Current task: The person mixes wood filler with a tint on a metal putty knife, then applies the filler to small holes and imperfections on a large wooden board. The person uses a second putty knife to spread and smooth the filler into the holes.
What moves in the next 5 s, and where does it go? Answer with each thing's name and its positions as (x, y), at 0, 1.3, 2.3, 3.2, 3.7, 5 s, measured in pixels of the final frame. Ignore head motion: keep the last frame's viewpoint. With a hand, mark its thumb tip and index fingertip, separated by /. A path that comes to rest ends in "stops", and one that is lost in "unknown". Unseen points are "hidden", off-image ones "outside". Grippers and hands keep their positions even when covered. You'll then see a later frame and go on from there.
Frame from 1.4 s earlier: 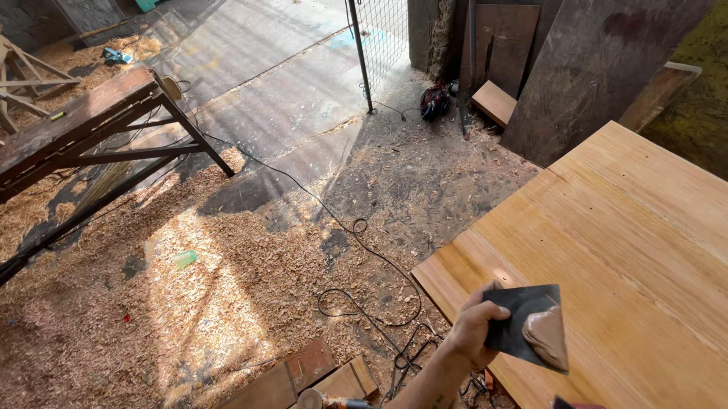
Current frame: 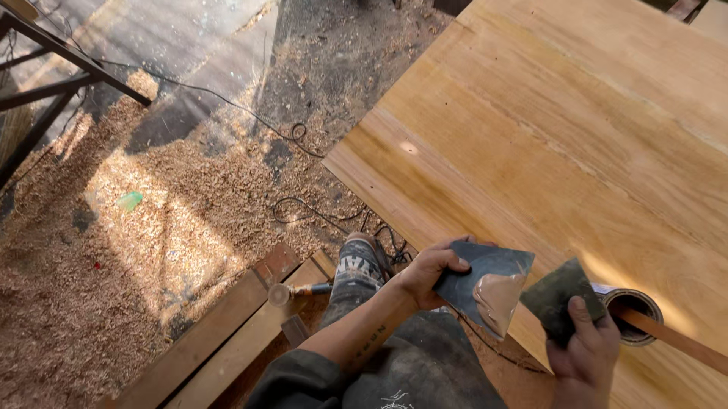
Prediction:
large metal putty knife with a blob of filler: (485, 284) (347, 183) (335, 171) (351, 181) (352, 182) (339, 108)
small metal putty knife: (562, 299) (338, 187) (382, 228) (425, 179) (389, 231) (397, 162)
left hand: (456, 265)/(477, 247) (349, 168)/(357, 169) (319, 163)/(337, 158) (335, 173)/(358, 169) (336, 173)/(359, 169) (326, 90)/(352, 100)
right hand: (575, 300)/(577, 285) (325, 198)/(330, 190) (372, 224)/(382, 224) (416, 179)/(424, 174) (371, 231)/(384, 226) (391, 161)/(405, 156)

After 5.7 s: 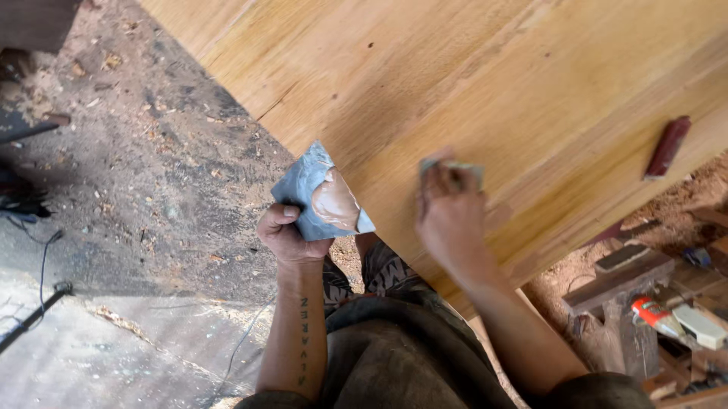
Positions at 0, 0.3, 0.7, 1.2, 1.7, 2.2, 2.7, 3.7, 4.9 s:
large metal putty knife with a blob of filler: (321, 195) (307, 182) (246, 148) (193, 39) (205, 59) (168, 43) (189, 90) (170, 56) (183, 118)
small metal putty knife: (450, 178) (456, 173) (447, 175) (394, 109) (388, 89) (387, 113) (345, 126) (324, 129) (365, 110)
left hand: (291, 211)/(301, 170) (273, 198)/(278, 128) (199, 147)/(244, 112) (129, 23)/(202, 16) (146, 45)/(213, 19) (104, 31)/(171, 1) (132, 81)/(186, 44) (120, 72)/(143, 24) (146, 131)/(157, 89)
right hand: (422, 186)/(432, 162) (427, 198)/(431, 176) (440, 187)/(447, 171) (368, 124)/(380, 102) (366, 94)/(381, 86) (357, 113)/(370, 94) (341, 138)/(344, 119) (303, 161)/(300, 136) (343, 126)/(343, 109)

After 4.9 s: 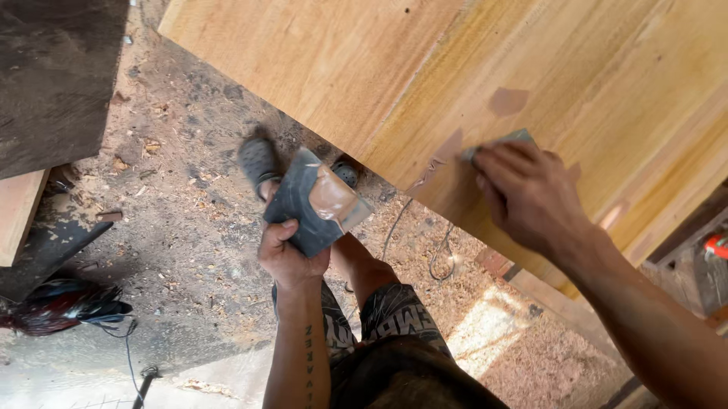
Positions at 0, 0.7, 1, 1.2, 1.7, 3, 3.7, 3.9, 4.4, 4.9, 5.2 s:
large metal putty knife with a blob of filler: (315, 202) (232, 205) (216, 198) (246, 158) (247, 70) outside outside outside outside outside outside
small metal putty knife: (498, 152) (417, 234) (471, 195) (471, 77) (447, 18) (251, 98) (206, 27) outside outside outside (365, 32)
left hand: (290, 226)/(283, 182) (192, 227)/(214, 175) (166, 218)/(194, 158) (188, 181)/(223, 120) (198, 93)/(219, 27) outside outside outside outside outside outside
right hand: (477, 171)/(470, 155) (413, 240)/(412, 224) (460, 204)/(456, 176) (450, 115)/(445, 83) (446, 38)/(451, 19) (236, 85)/(254, 78) (265, 161)/(272, 59) (212, 9)/outside outside outside outside

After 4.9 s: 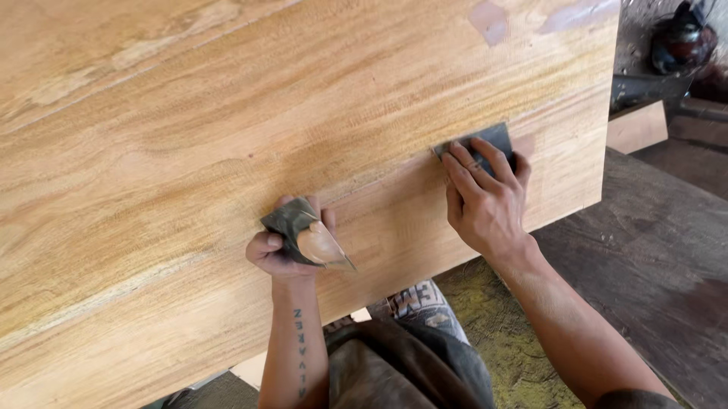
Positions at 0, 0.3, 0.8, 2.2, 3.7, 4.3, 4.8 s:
large metal putty knife with a blob of filler: (306, 236) (339, 237) (380, 227) (200, 335) (195, 341) outside outside
small metal putty knife: (475, 153) (502, 142) (555, 129) (381, 188) (433, 156) (196, 290) (262, 260)
left hand: (273, 243)/(289, 204) (305, 245)/(327, 225) (351, 232)/(372, 194) (173, 352)/(183, 321) (159, 357)/(173, 321) outside outside
right hand: (450, 179)/(445, 159) (480, 167)/(474, 154) (531, 151)/(525, 136) (378, 189)/(384, 186) (428, 158)/(434, 161) (191, 303)/(182, 283) (263, 264)/(264, 250)

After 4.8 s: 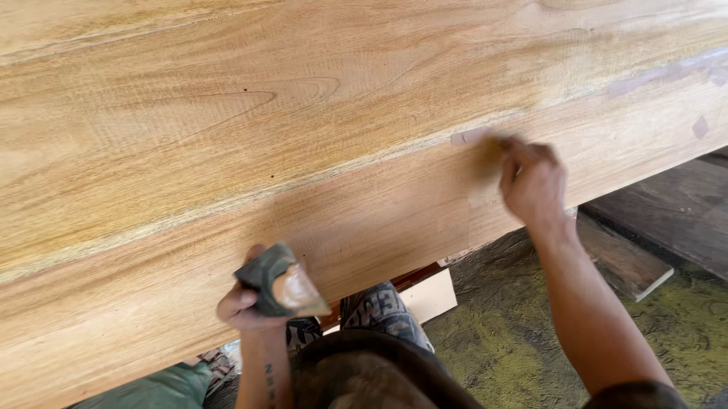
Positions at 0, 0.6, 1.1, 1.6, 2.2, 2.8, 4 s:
large metal putty knife with a blob of filler: (280, 284) (174, 312) (117, 327) (143, 315) (121, 322) (119, 316) (84, 331)
small metal putty knife: (500, 145) (332, 201) (350, 197) (366, 169) (339, 260) (265, 314) (261, 316)
left hand: (250, 297)/(270, 258) (133, 331)/(151, 291) (76, 341)/(99, 299) (103, 334)/(123, 293) (76, 331)/(110, 297) (74, 323)/(112, 291) (35, 350)/(70, 294)
right hand: (509, 144)/(500, 139) (319, 225)/(317, 203) (343, 215)/(338, 194) (365, 180)/(365, 164) (315, 277)/(321, 257) (272, 322)/(271, 305) (246, 326)/(251, 300)

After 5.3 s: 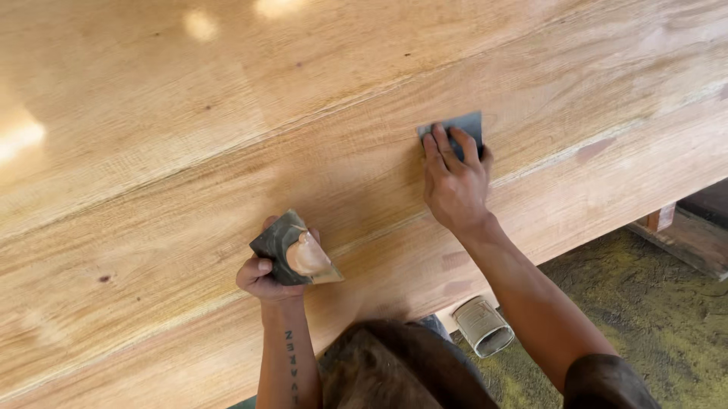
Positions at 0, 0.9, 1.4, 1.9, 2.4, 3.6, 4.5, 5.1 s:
large metal putty knife with a blob of filler: (295, 250) (305, 200) (308, 198) (312, 207) (265, 108) (290, 17) (304, 26) (296, 22)
small metal putty knife: (453, 136) (443, 77) (408, 61) outside outside outside outside outside
left hand: (264, 268)/(283, 233) (272, 215)/(293, 185) (276, 208)/(296, 181) (277, 214)/(298, 187) (239, 132)/(251, 106) (246, 25)/outside (259, 36)/outside (253, 36)/outside
right hand: (429, 160)/(428, 136) (415, 103)/(413, 77) (410, 66)/(406, 61) outside outside outside outside outside

